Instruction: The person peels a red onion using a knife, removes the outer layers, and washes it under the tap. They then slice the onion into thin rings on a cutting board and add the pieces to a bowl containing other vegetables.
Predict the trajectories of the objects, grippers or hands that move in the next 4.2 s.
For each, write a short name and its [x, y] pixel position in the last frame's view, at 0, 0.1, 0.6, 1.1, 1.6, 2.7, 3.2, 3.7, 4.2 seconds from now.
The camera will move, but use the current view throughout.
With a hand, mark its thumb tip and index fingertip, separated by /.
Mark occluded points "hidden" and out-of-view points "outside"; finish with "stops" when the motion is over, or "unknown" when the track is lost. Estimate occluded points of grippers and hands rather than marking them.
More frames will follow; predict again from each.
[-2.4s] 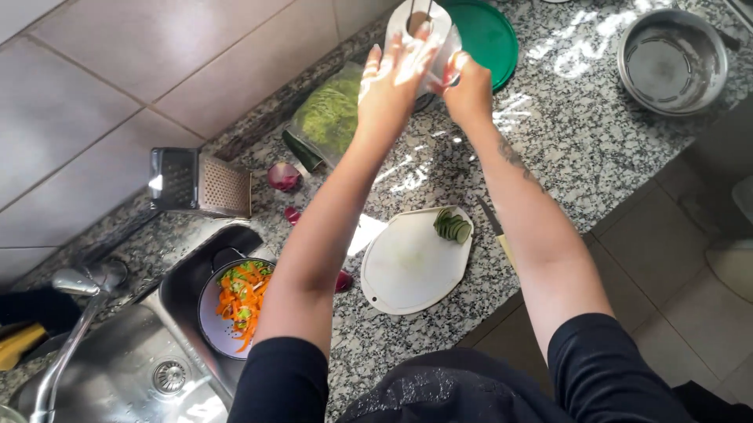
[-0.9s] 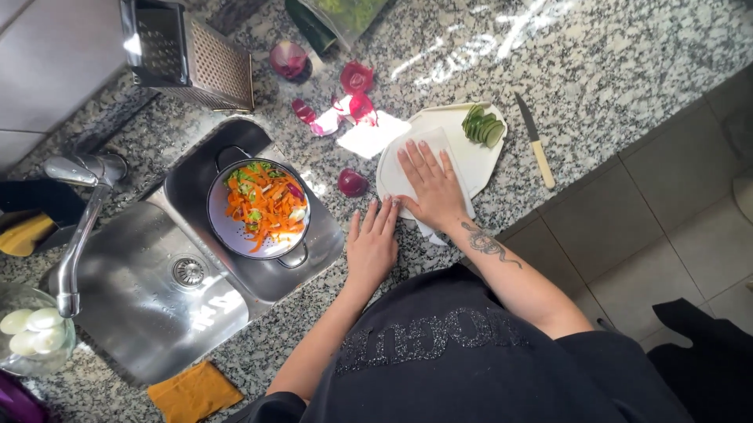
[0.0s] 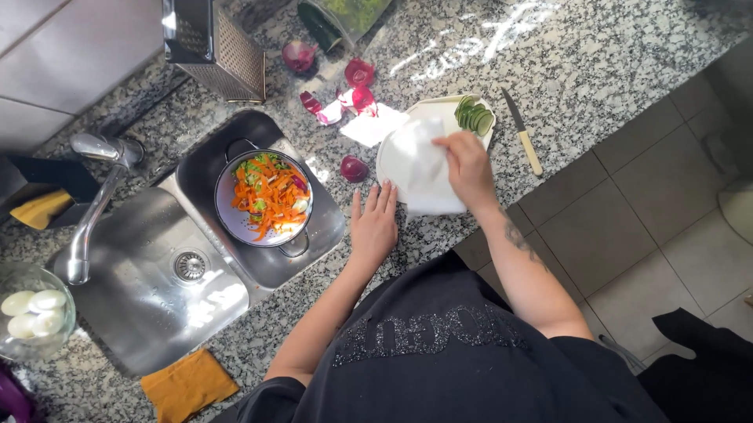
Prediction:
white paper towel sheet: [421, 165] [424, 154] [423, 148] [401, 191] [432, 235] [268, 197] stops
knife with cream handle: [522, 132] [522, 132] [522, 132] [522, 132] [522, 132] [521, 131] [540, 154] [507, 155] [451, 187]
peeled red onion half: [353, 168] [353, 168] [353, 168] [353, 168] [353, 168] [353, 168] [366, 168] [412, 162] [416, 163]
left hand: [389, 219]/[394, 188] [388, 219]/[394, 188] [386, 220]/[394, 187] [388, 222]/[394, 186] [407, 213]/[403, 186] [369, 188]/[344, 151] [376, 178]/[361, 149] [421, 178]/[412, 143] [423, 176]/[418, 153]
right hand: [448, 148]/[432, 143] [441, 139]/[431, 130] [407, 152]/[407, 123] [401, 186]/[385, 168] [444, 227]/[428, 230] [516, 163]/[532, 146] [534, 180]/[545, 162] [508, 171]/[507, 166] [464, 205]/[462, 186]

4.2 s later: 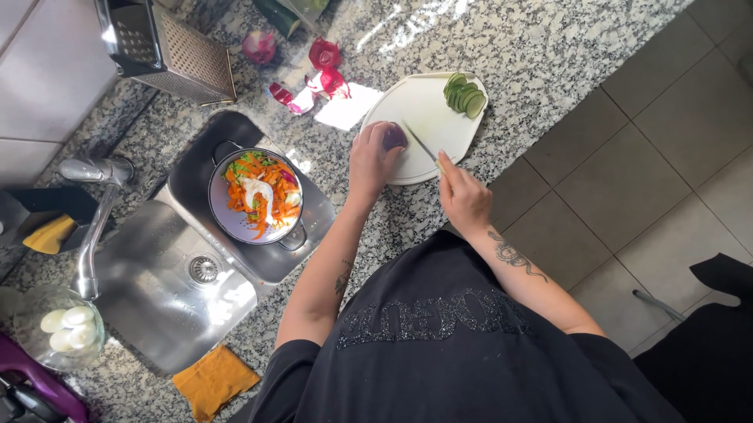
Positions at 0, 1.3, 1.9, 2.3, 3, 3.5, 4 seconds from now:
knife with cream handle: [433, 157] [423, 159] [416, 151] [412, 144] [406, 141] [419, 160] [408, 144]
left hand: [401, 151]/[391, 127] [397, 150]/[406, 132] [400, 152]/[395, 128] [399, 150]/[395, 127] [402, 150]/[392, 131] [400, 151]/[399, 130] [400, 152]/[390, 132]
right hand: [444, 175]/[440, 155] [431, 171]/[425, 153] [431, 178]/[420, 156] [428, 170]/[415, 151] [421, 167]/[409, 149] [433, 180]/[424, 162] [420, 168]/[410, 151]

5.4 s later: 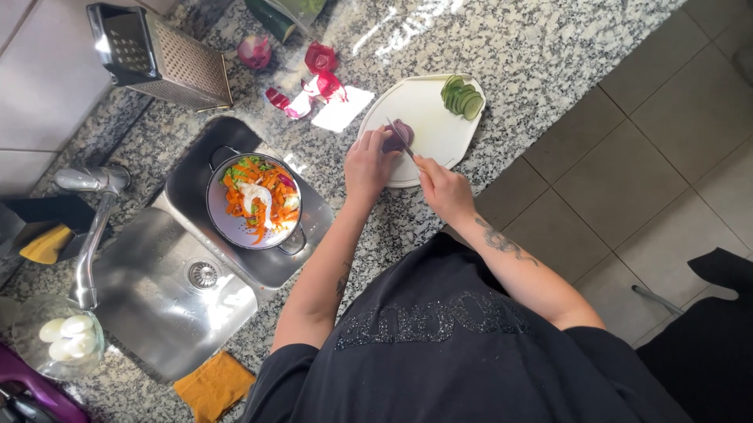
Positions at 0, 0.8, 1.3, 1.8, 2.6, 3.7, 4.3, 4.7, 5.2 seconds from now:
knife with cream handle: [407, 149] [411, 160] [414, 159] [408, 151] [394, 136] [408, 156] [400, 148] [395, 139] [408, 163]
right hand: [422, 172]/[414, 161] [423, 180]/[417, 168] [426, 177]/[418, 163] [423, 176]/[415, 165] [409, 165]/[401, 154] [420, 177]/[415, 165] [415, 169]/[409, 162] [408, 165]/[400, 153] [420, 178]/[413, 167]

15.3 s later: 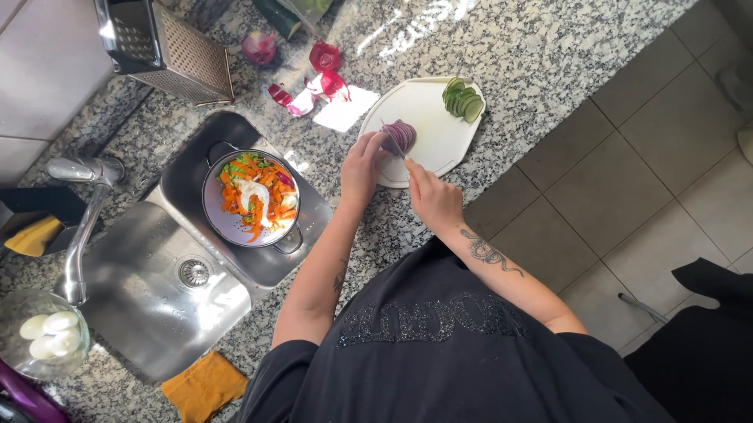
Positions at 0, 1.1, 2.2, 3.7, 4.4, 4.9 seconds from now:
knife with cream handle: [401, 154] [396, 153] [401, 159] [408, 167] [402, 160] [426, 172]
right hand: [412, 175]/[406, 163] [410, 178]/[402, 163] [413, 181]/[407, 168] [424, 192]/[418, 181] [415, 183]/[409, 171] [435, 193]/[437, 188]

